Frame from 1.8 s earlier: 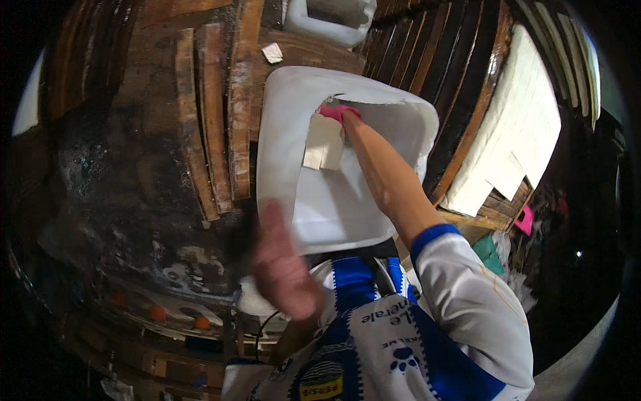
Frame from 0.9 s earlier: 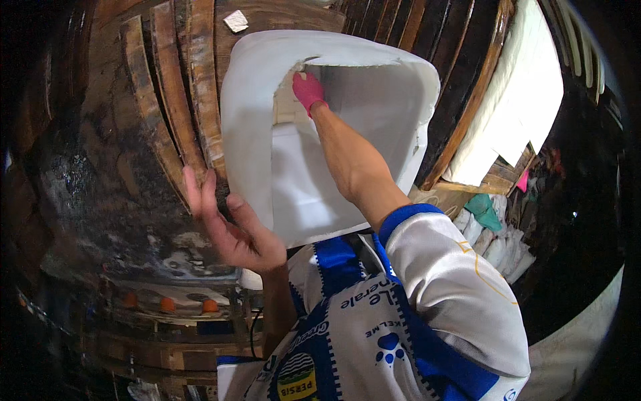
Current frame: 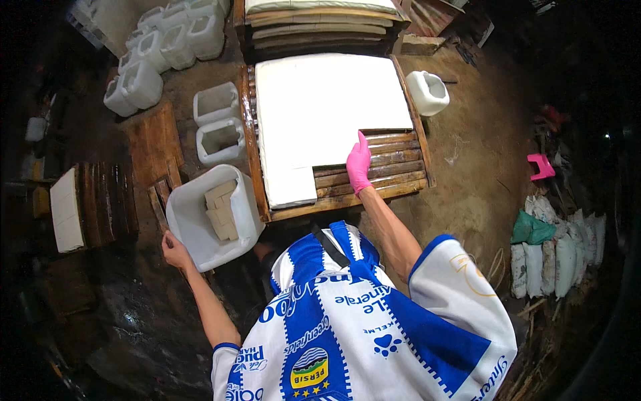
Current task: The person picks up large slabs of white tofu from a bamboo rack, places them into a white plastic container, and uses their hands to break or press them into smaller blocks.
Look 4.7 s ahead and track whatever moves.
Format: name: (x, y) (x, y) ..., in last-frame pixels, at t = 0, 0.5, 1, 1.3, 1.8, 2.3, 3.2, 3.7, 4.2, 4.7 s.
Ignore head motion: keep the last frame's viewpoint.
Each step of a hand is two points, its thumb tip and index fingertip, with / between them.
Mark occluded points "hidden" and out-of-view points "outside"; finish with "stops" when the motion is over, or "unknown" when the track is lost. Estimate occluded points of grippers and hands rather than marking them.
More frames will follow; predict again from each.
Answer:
white tofu slab: (346, 147) (356, 140) (210, 214) (260, 195) hidden hidden hidden hidden hidden hidden
white tofu slab: (295, 186) (295, 186) (295, 186) (295, 186) (295, 186) (295, 186) (299, 181) (215, 200) (268, 213) (269, 209)
left hand: (168, 232)/(167, 236) (169, 233)/(172, 236) (181, 231)/(184, 232) (186, 230)/(188, 227) (184, 239)/(184, 234) (180, 235)/(177, 233) (298, 198)/(282, 173) (171, 224)/(155, 221) (183, 223)/(180, 223) (174, 226)/(178, 222)
right hand: (355, 142)/(361, 135) (351, 140)/(349, 136) (207, 212)/(209, 208) (259, 182)/(264, 176) (257, 193)/(261, 192) (205, 208)/(207, 209) (296, 172)/(293, 169) (211, 204)/(213, 196) (265, 212)/(271, 205) (270, 208)/(273, 200)

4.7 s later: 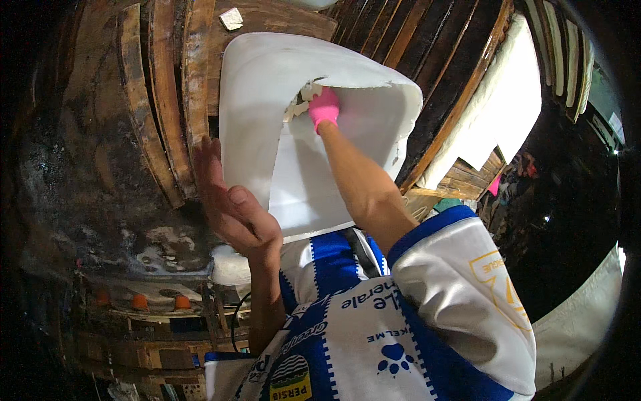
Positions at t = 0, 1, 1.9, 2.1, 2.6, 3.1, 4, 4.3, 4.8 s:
left hand: (231, 188)/(216, 144) (230, 190)/(217, 146) (229, 184)/(217, 143) (231, 183)/(218, 143) (255, 173)/(218, 144) (263, 171)/(219, 146) (262, 167)/(221, 145) stops
right hand: (313, 98)/(320, 88) (309, 75)/(313, 76) (311, 72)/(314, 66) (302, 85)/(312, 79) (299, 112)/(301, 115) (298, 109)/(301, 112) (305, 90)/(310, 87) (307, 83)/(309, 72) (288, 112)/(292, 98)

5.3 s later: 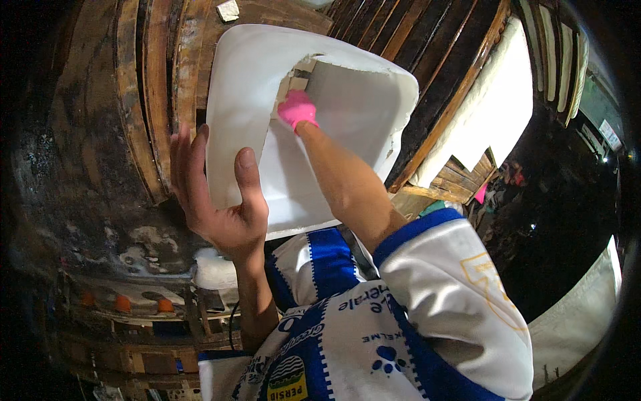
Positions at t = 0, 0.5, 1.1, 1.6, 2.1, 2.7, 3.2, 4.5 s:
white tofu slab: hidden hidden (473, 156) (473, 156) (468, 145) (490, 183) (297, 146) (281, 84)
left hand: (245, 152)/(207, 129) (238, 150)/(206, 124) (229, 141)/(189, 124) (418, 141)/(413, 108) (433, 138)/(464, 106) (472, 195)/(489, 156) (301, 113)/(244, 103) (251, 153)/(203, 122)
right hand: (284, 103)/(288, 98) (305, 71)/(308, 65) (264, 89)/(269, 83) (477, 149)/(477, 138) (483, 127)/(466, 112) (493, 157)/(477, 134) (331, 97)/(275, 88) (264, 59)/(266, 55)

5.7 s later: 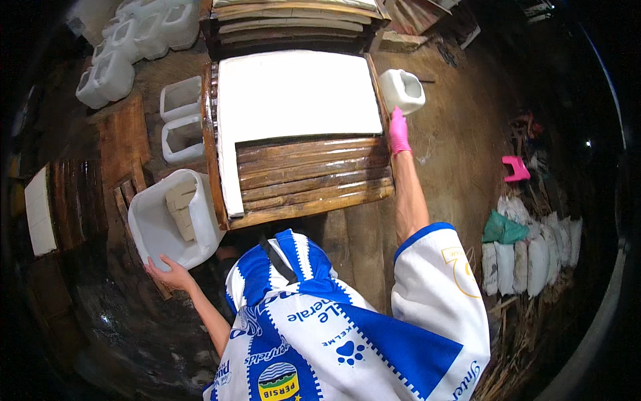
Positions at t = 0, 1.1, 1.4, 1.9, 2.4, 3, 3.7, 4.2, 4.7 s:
white tofu slab: (356, 120) (357, 128) (360, 153) (189, 227) (208, 233) (196, 232) (193, 229) hidden hidden
left hand: (160, 255)/(149, 257) (158, 258)/(147, 256) (176, 217)/(164, 211) (169, 229)/(181, 225) (130, 262)/(134, 250) (131, 251)/(139, 243) (140, 247)/(141, 239) (139, 248)/(138, 245) (159, 271)/(153, 269)
right hand: (392, 113)/(391, 109) (374, 117)/(355, 111) (370, 136)/(342, 130) (174, 220)/(171, 222) (193, 211)/(198, 210) (178, 212)/(180, 210) (192, 212)/(200, 210) (346, 129)/(351, 122) (323, 105)/(305, 108)

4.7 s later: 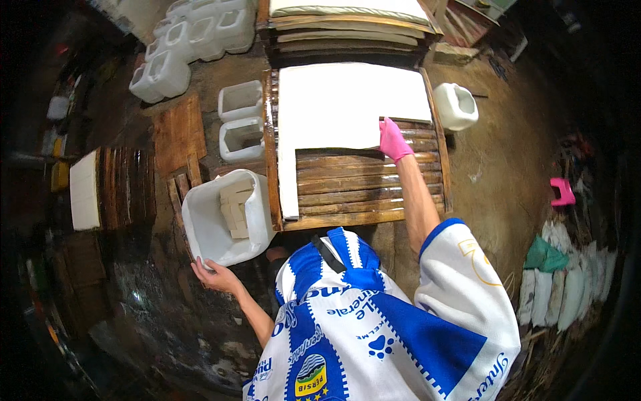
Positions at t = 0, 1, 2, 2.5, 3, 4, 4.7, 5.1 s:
white tofu slab: (358, 133) (361, 142) (252, 182) (205, 226) (250, 219) (232, 215) stops
left hand: (205, 261)/(199, 258) (286, 191)/(274, 178) (295, 170)/(267, 167) (232, 225)/(243, 220) (187, 241)/(186, 235) (190, 238)/(192, 232) stops
right hand: (383, 118)/(365, 119) (399, 135)/(387, 131) (339, 137)/(312, 143) (231, 217)/(238, 222) (258, 203)/(265, 203) (267, 214)/(271, 214) (257, 235)/(264, 233) (274, 235)/(282, 227)

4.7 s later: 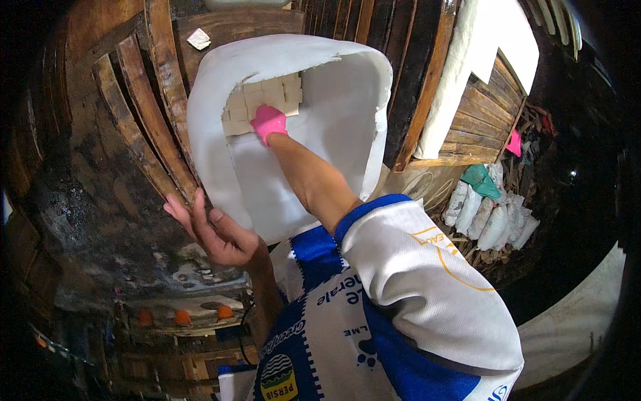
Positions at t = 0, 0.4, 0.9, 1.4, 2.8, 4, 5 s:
white tofu slab: (484, 66) (484, 66) (484, 66) (484, 66) (258, 121) (243, 104) (243, 104)
narrow white tofu strip: (430, 141) (430, 141) (430, 141) (430, 141) (430, 141) (430, 141) (452, 63)
left hand: (211, 214)/(199, 188) (212, 216)/(198, 190) (210, 216)/(199, 191) (192, 209)/(170, 196) (175, 240)/(152, 208) (198, 174)/(162, 165) (426, 118)/(438, 68)
right hand: (249, 122)/(258, 117) (277, 121)/(286, 109) (268, 102)/(279, 89) (275, 110)/(262, 103) (270, 141)/(250, 112) (254, 81)/(252, 77) (450, 65)/(454, 65)

